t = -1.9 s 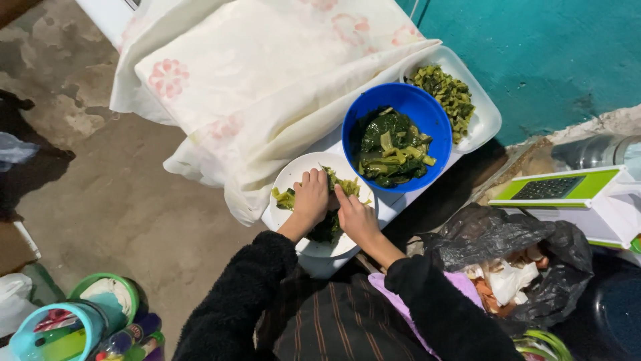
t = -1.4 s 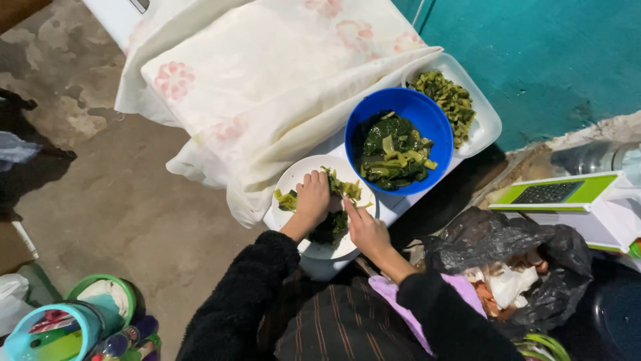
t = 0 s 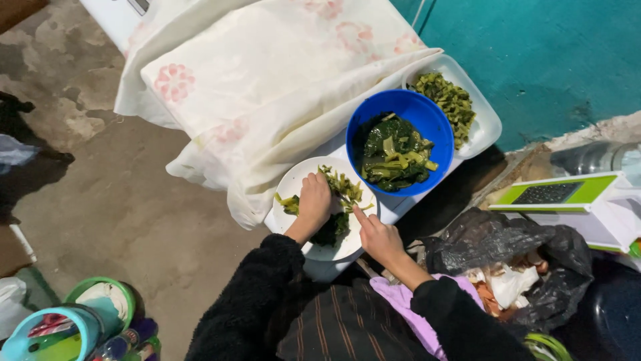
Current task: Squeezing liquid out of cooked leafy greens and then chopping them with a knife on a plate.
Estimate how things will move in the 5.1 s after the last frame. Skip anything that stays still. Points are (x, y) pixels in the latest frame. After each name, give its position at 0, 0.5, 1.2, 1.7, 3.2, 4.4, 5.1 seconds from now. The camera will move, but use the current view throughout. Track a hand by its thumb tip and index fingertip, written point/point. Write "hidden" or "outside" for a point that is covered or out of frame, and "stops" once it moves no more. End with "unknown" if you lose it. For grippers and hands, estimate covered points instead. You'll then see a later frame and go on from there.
small kitchen knife: (352, 205) (337, 202) (334, 197) (338, 204) (341, 205) stops
right hand: (363, 227)/(355, 204) (348, 222)/(340, 201) (346, 215)/(337, 196) (351, 223)/(341, 202) (355, 229)/(345, 207) (344, 219)/(352, 214) (348, 213)/(355, 210)

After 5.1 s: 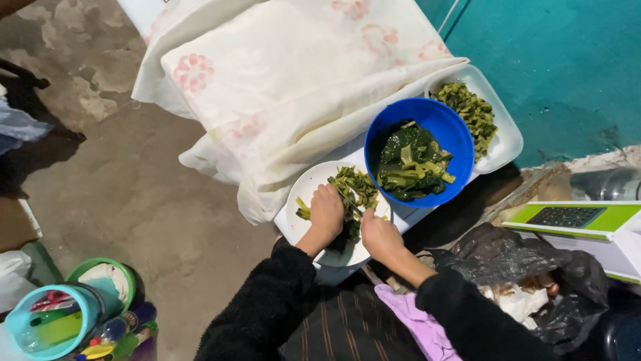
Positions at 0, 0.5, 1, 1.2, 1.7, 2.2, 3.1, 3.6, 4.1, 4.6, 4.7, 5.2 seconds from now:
small kitchen knife: (360, 212) (358, 210) (359, 218) (352, 215) (355, 211) (361, 218) (368, 222) (346, 208) (347, 205) (367, 222) (367, 221) (350, 214)
right hand: (362, 220)/(369, 218) (365, 219)/(369, 218) (362, 228)/(372, 224) (355, 223)/(363, 220) (358, 222)/(365, 218) (370, 229)/(373, 224) (371, 233)/(381, 231) (349, 214)/(356, 213) (354, 216)/(358, 213) (378, 232)/(386, 230) (371, 231)/(381, 228) (358, 224)/(360, 220)

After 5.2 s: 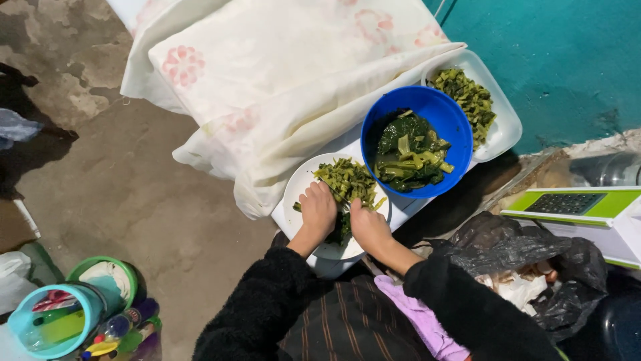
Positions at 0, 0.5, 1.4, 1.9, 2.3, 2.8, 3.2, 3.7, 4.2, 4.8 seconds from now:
small kitchen knife: (350, 205) (349, 201) (352, 204) (365, 209) (354, 198) (337, 203) (330, 197) (334, 203) (325, 195) (335, 205)
left hand: (327, 198)/(322, 193) (325, 205)/(319, 192) (327, 195)/(321, 192) (341, 201)/(319, 181) (332, 199)/(320, 184) (329, 202)/(324, 197) (330, 202)/(324, 200) (324, 201)/(317, 194) (325, 203)/(319, 198) (324, 209)/(315, 197)
right hand: (357, 215)/(359, 211) (362, 215)/(364, 208) (364, 215)/(365, 210) (368, 219)/(377, 215) (362, 222)/(360, 196) (355, 225)/(342, 202) (354, 220)/(334, 195) (358, 225)/(339, 204) (350, 216)/(330, 193) (359, 226)/(340, 205)

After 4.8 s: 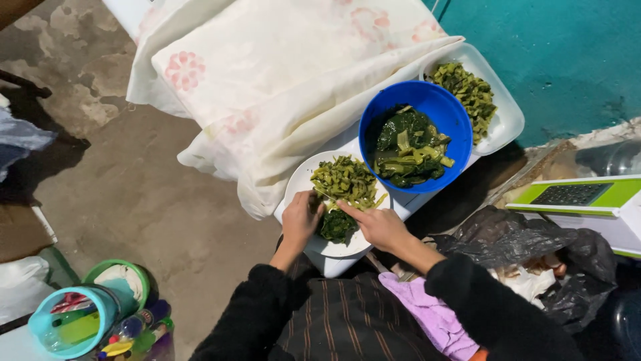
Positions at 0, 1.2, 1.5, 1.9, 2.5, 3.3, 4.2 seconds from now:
small kitchen knife: (334, 201) (326, 194) (350, 205) (326, 196) (338, 200) (322, 199) (329, 201)
left hand: (324, 206)/(314, 194) (327, 202)/(323, 198) (318, 193)/(314, 189) (317, 201)/(310, 194) (315, 195)/(306, 191) stops
right hand: (358, 221)/(338, 200) (351, 219)/(329, 194) (381, 226)/(356, 203) (351, 218)/(330, 196) (365, 218)/(341, 199) (349, 221)/(324, 199) (359, 220)/(333, 201)

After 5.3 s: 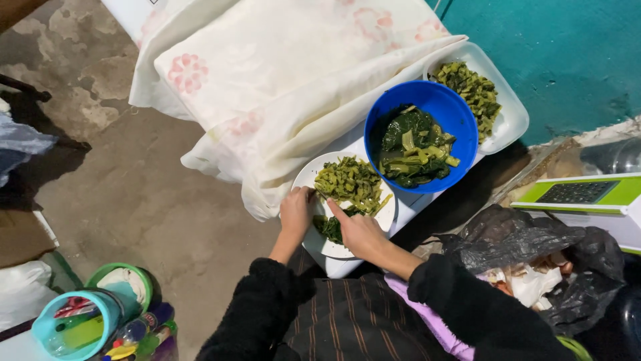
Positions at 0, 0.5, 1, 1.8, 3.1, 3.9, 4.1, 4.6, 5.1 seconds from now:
small kitchen knife: (327, 199) (344, 201) (333, 203) (333, 202) (327, 202) (335, 201) (328, 201) (330, 203) (376, 194)
left hand: (315, 196)/(310, 194) (303, 206)/(306, 186) (312, 203)/(308, 201) (318, 202)/(310, 201) (318, 201)/(311, 198) (317, 203)/(310, 201) (318, 204)/(310, 203) (321, 203)/(314, 202) (334, 194)/(334, 185)
right hand: (346, 226)/(333, 196) (366, 223)/(349, 201) (356, 226)/(337, 204) (358, 227)/(336, 201) (350, 224)/(329, 200) (357, 221)/(335, 199) (352, 220)/(330, 200) (357, 221)/(333, 204) (396, 216)/(381, 194)

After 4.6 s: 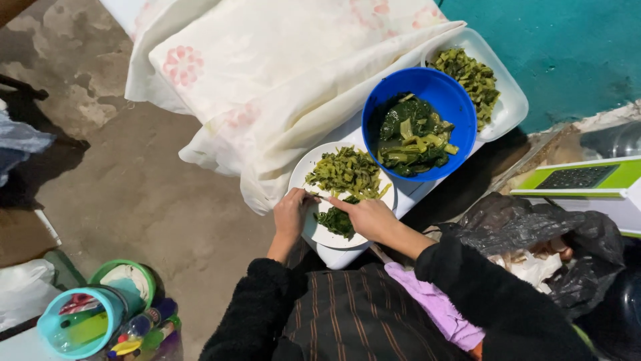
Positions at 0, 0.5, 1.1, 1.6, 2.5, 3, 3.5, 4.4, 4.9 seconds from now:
small kitchen knife: (325, 199) (370, 188) (406, 192) (410, 193) (346, 202) (330, 197) (335, 193) (327, 193) (318, 187)
left hand: (316, 199)/(309, 199) (329, 189)/(329, 181) (368, 196)/(370, 188) (370, 199)/(383, 189) (318, 206)/(312, 189) (314, 207)/(305, 190) (325, 198)/(307, 186) (316, 191)/(310, 186) (317, 190)/(311, 184)
right hand: (352, 215)/(329, 199) (391, 209)/(376, 187) (426, 217)/(414, 194) (425, 217)/(415, 194) (367, 223)/(351, 204) (355, 214)/(334, 194) (356, 212)/(339, 192) (353, 215)/(332, 192) (345, 213)/(322, 187)

